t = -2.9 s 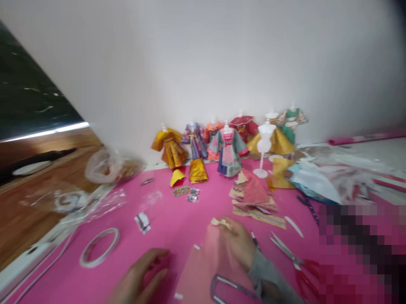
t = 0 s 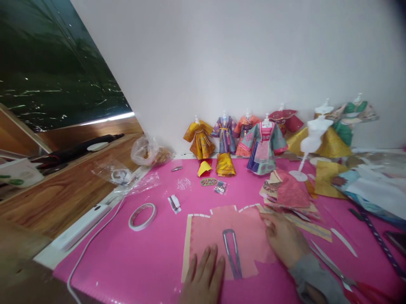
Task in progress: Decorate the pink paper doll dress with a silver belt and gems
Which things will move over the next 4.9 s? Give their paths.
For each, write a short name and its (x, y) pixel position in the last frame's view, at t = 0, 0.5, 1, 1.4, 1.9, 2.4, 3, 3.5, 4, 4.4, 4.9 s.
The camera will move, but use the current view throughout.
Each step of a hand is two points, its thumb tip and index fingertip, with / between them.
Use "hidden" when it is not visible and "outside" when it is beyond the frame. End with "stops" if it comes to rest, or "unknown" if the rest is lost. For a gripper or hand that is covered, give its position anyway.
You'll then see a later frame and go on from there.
pink doll dress piece with purple collar: (225, 239) (224, 240) (224, 240) (224, 239) (223, 238) (237, 239) (237, 234) (236, 226) (239, 228) (237, 229) (234, 231)
dark patterned pencil: (295, 254) (295, 254) (295, 254) (295, 254) (295, 254) (295, 254) (295, 254) (297, 260) (298, 266) (363, 235) (365, 242)
left hand: (225, 295)/(224, 257) outside/(226, 259) (208, 213)/(206, 210) (192, 229)/(185, 228) (197, 230)/(193, 235) (226, 238)/(220, 239) (224, 230)/(227, 244) (223, 222)/(227, 222) stops
right hand: (270, 228)/(259, 216) (251, 231)/(248, 231) (250, 236)/(246, 239) (250, 235)/(246, 239) (244, 238)/(241, 243) (230, 248)/(227, 248) (219, 270)/(207, 256) (264, 241)/(257, 234) (311, 283)/(301, 274) (382, 245)/(367, 235) (247, 228)/(252, 247)

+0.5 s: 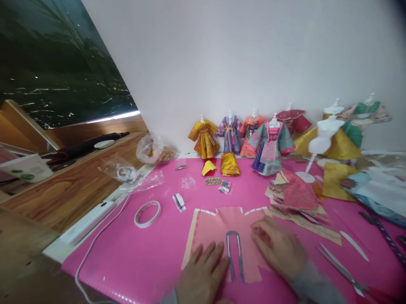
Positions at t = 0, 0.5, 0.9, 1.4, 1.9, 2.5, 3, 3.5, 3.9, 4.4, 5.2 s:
pink doll dress piece with purple collar: (228, 241) (228, 241) (230, 238) (230, 237) (244, 239) (244, 234) (242, 226) (245, 227) (243, 228) (240, 231) (236, 235)
dark patterned pencil: (304, 255) (304, 255) (304, 255) (304, 255) (304, 255) (304, 255) (305, 262) (306, 268) (374, 239) (376, 245) (376, 245)
left hand: outside/(232, 258) (213, 212)/(211, 209) (197, 228)/(190, 226) (203, 229)/(198, 234) (233, 237)/(227, 238) (231, 229)/(234, 243) (230, 222)/(233, 222) stops
right hand: (257, 231)/(254, 231) (256, 236)/(252, 238) (256, 235)/(252, 239) (251, 238)/(247, 242) (237, 247)/(233, 247) (226, 268)/(214, 254) (271, 241)/(264, 234) (320, 285)/(309, 275) (395, 249)/(378, 238) (254, 228)/(259, 247) (236, 243)/(242, 258)

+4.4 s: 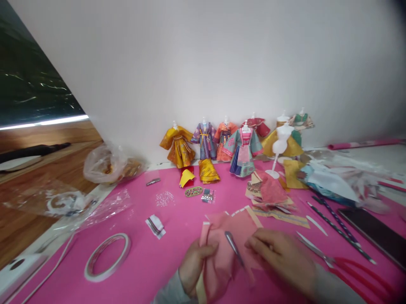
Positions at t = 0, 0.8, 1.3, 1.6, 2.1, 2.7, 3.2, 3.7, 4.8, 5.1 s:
pink doll dress piece with purple collar: (234, 245) (231, 252) (229, 253) (230, 253) (231, 256) (232, 256) (233, 254) (233, 256) (240, 260) (240, 263)
right hand: (249, 237)/(256, 258) (233, 262)/(242, 277) (238, 277)/(239, 284) (237, 276)/(237, 283) (233, 260)/(237, 276) (236, 256)/(240, 268) (238, 258)/(241, 268) (240, 245)/(250, 255) (249, 256)/(260, 264) (247, 271)/(256, 277)

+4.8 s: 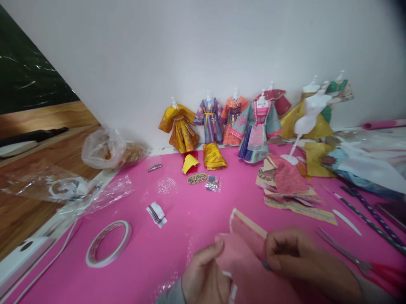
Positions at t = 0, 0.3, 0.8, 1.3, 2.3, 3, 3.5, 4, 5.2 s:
pink doll dress piece with purple collar: (249, 262) (249, 262) (246, 260) (245, 262) (242, 261) (242, 266) (241, 267) stops
left hand: (227, 241)/(247, 257) (246, 270)/(255, 285) (246, 262)/(248, 267) (239, 257)/(229, 268) (249, 262)/(253, 256) (256, 269)/(260, 284) (253, 277)/(249, 290) (255, 274)/(250, 288) (258, 278)/(258, 288)
right hand: (261, 263)/(275, 270) (257, 277)/(268, 283) (261, 273)/(265, 281) (258, 249)/(268, 268) (249, 262)/(258, 274) (248, 270)/(257, 279) (250, 271)/(256, 281) (251, 271)/(256, 280) (253, 275)/(260, 284)

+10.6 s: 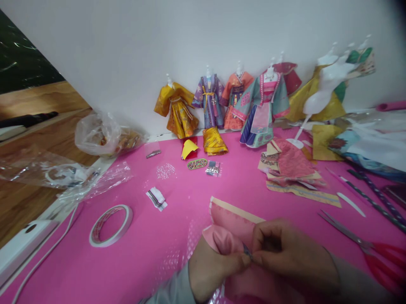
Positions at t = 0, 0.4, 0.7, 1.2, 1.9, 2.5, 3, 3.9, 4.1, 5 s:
pink doll dress piece with purple collar: (243, 249) (243, 249) (242, 249) (243, 249) (241, 248) (237, 240) stops
left hand: (255, 258)/(241, 269) (258, 260)/(240, 268) (257, 256)/(246, 268) (256, 257)/(245, 266) (256, 254)/(246, 263) (251, 246)/(246, 258) (250, 243)/(238, 256) (253, 245)/(249, 256) (252, 245)/(254, 249) (238, 231)/(242, 224)
right hand: (255, 259)/(259, 262) (255, 260)/(259, 261) (253, 254)/(257, 259) (253, 255)/(258, 260) (250, 253)/(253, 258) (253, 245)/(251, 258) (254, 246)/(252, 261) (257, 247)/(258, 260) (259, 246)/(258, 257) (266, 233)/(263, 244)

